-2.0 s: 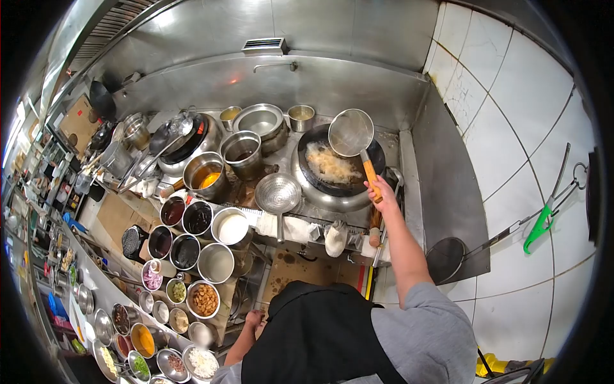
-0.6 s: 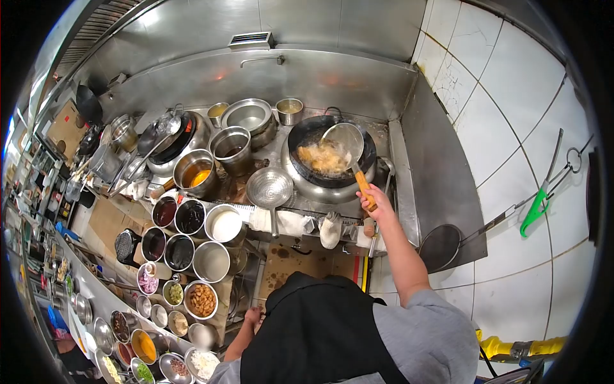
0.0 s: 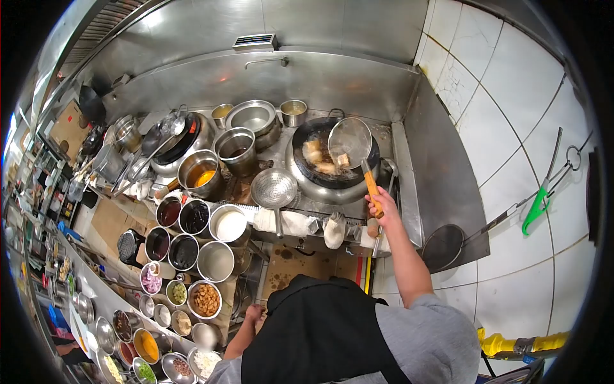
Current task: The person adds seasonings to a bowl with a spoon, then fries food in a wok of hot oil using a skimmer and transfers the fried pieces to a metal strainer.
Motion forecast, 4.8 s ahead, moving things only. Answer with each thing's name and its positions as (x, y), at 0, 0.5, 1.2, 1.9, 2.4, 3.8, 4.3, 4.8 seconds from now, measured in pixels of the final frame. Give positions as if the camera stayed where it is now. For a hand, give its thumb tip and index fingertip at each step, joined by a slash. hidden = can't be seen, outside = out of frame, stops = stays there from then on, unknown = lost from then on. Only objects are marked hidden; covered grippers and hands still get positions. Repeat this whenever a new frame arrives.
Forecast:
wire mesh skimmer with wooden handle: (353, 151) (348, 137) (343, 149) (328, 148) (341, 144) (358, 144) (351, 137) (335, 142)
right hand: (374, 196)/(376, 185) (366, 189)/(371, 174) (362, 208)/(366, 192) (353, 196)/(355, 180) (365, 196)/(369, 178) (370, 186)/(374, 177) (366, 190)/(371, 175) (353, 193)/(357, 178)

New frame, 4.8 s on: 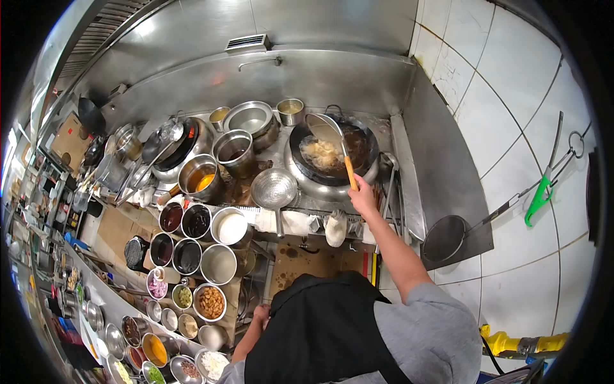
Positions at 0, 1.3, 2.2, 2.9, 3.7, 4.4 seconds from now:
wire mesh skimmer with wooden handle: (332, 139) (340, 157) stops
long steel ladle: (390, 192) (390, 192) (398, 133) (254, 98) (270, 70) (253, 99)
left hand: (270, 306)/(269, 306) (269, 309)/(269, 309) (273, 295)/(274, 296) (259, 241)/(262, 243) (278, 230)/(277, 230) (274, 229)/(277, 228)
right hand: (351, 190)/(355, 175) (385, 224)/(388, 223) (388, 195)/(397, 184) (271, 133)/(271, 131) (281, 92)/(282, 97) (253, 126)/(253, 126)

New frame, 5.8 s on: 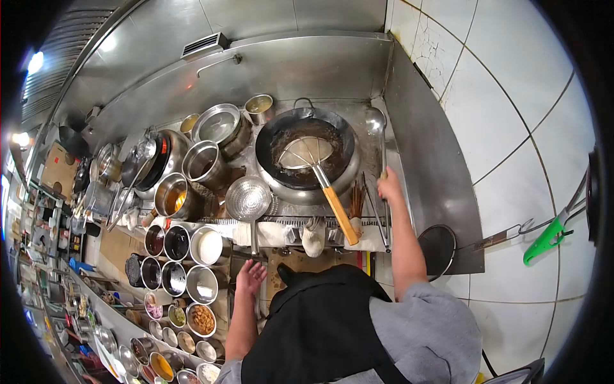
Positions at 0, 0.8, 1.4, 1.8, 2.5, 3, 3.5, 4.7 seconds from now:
wire mesh skimmer with wooden handle: (311, 160) (311, 160) (318, 151) (339, 130) (308, 153) (314, 137) (289, 151) (312, 144)
long steel ladle: (383, 154) (374, 202) stops
perforated steel strainer: (248, 202) (248, 203) (236, 184) (233, 171) (243, 209) stops
left hand: (248, 262)/(253, 262) (252, 241)/(258, 245) (243, 224)/(240, 223) (236, 215)/(230, 211) (235, 244)/(242, 247) (234, 265)/(234, 260) (237, 268)/(238, 268) (245, 270)/(246, 266)
right hand: (380, 180)/(382, 169) (368, 234)/(374, 225) (350, 220)/(347, 197) (356, 197)/(361, 176) (326, 209)/(325, 196) (330, 208)/(335, 185) (315, 233)/(319, 210) (326, 196)/(327, 186)

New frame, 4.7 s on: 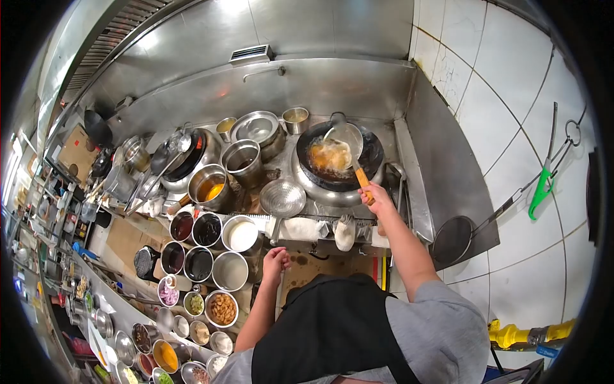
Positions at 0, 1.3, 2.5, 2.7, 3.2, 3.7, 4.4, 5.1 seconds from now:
wire mesh skimmer with wooden handle: (347, 150) (336, 151) (348, 161) (349, 164) (351, 164) (352, 165) (351, 165) (366, 145)
left hand: (284, 252)/(284, 250) (279, 237)/(277, 231) (279, 238)/(277, 232) (279, 238)/(277, 233) (273, 237)/(274, 234) (270, 237)/(275, 240) (276, 232)/(275, 231) (281, 235)/(278, 230)
right hand: (363, 189)/(364, 181) (371, 211)/(374, 194) (382, 221)/(377, 204) (384, 226)/(378, 208) (380, 216)/(382, 206) (385, 212)/(387, 211) (380, 225)/(380, 204) (376, 192)/(382, 178)

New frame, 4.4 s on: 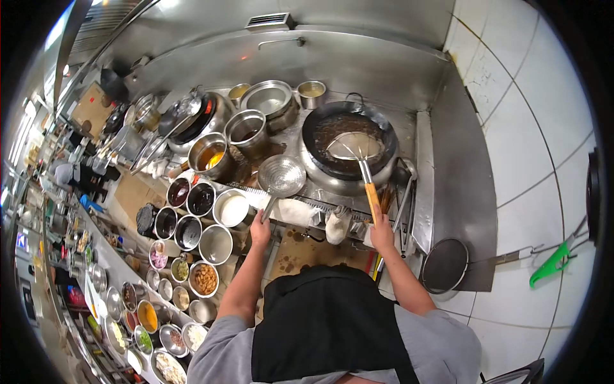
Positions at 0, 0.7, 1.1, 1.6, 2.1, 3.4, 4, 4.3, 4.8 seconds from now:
wire mesh skimmer with wooden handle: (358, 155) (371, 137) (348, 149) (355, 145) (341, 139) (358, 150) (343, 137) stops
left hand: (263, 215)/(264, 212) (271, 217)/(270, 210) (251, 214)/(261, 214) (261, 219)/(259, 211) (269, 219)/(269, 212) (271, 243)/(271, 238) (266, 249)/(267, 245) (263, 249)/(264, 246) (265, 235)/(260, 228)
right hand: (373, 228)/(378, 205) (376, 193)/(386, 178) (363, 199)/(367, 189) (362, 206)/(374, 191) (353, 204)/(363, 186) (381, 220)/(385, 202) (376, 200)/(382, 182) (371, 198)/(379, 181) (365, 201)/(376, 183)

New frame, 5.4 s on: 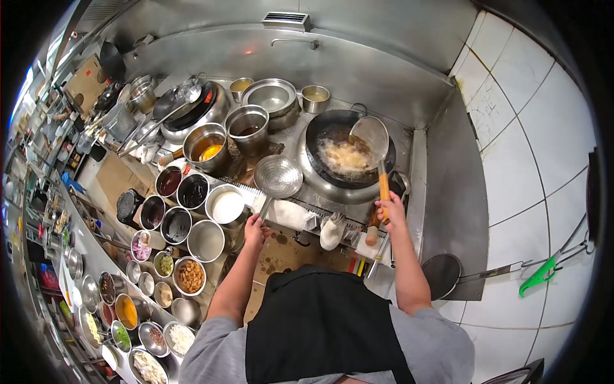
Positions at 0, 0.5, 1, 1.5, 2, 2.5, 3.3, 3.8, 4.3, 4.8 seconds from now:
wire mesh skimmer with wooden handle: (373, 147) (367, 150) (373, 137) (343, 139) (369, 142) (356, 137) (387, 143) (354, 156) (367, 153) (358, 142)
left hand: (261, 219)/(259, 214) (259, 226)/(256, 224) (261, 224)/(265, 231) (252, 217)/(256, 222) (254, 220)/(255, 217) (256, 217)/(258, 215) (266, 221)/(265, 213) (261, 222)/(259, 216) (255, 225)/(255, 221) (255, 228)/(255, 224)
right hand: (381, 201)/(388, 191) (389, 207)/(387, 197) (382, 200)/(388, 187) (358, 207)/(366, 190) (374, 206)/(383, 191) (364, 194)/(374, 181) (388, 201)/(398, 187) (376, 206)/(375, 198) (380, 213)/(387, 200) (374, 213)/(383, 198)

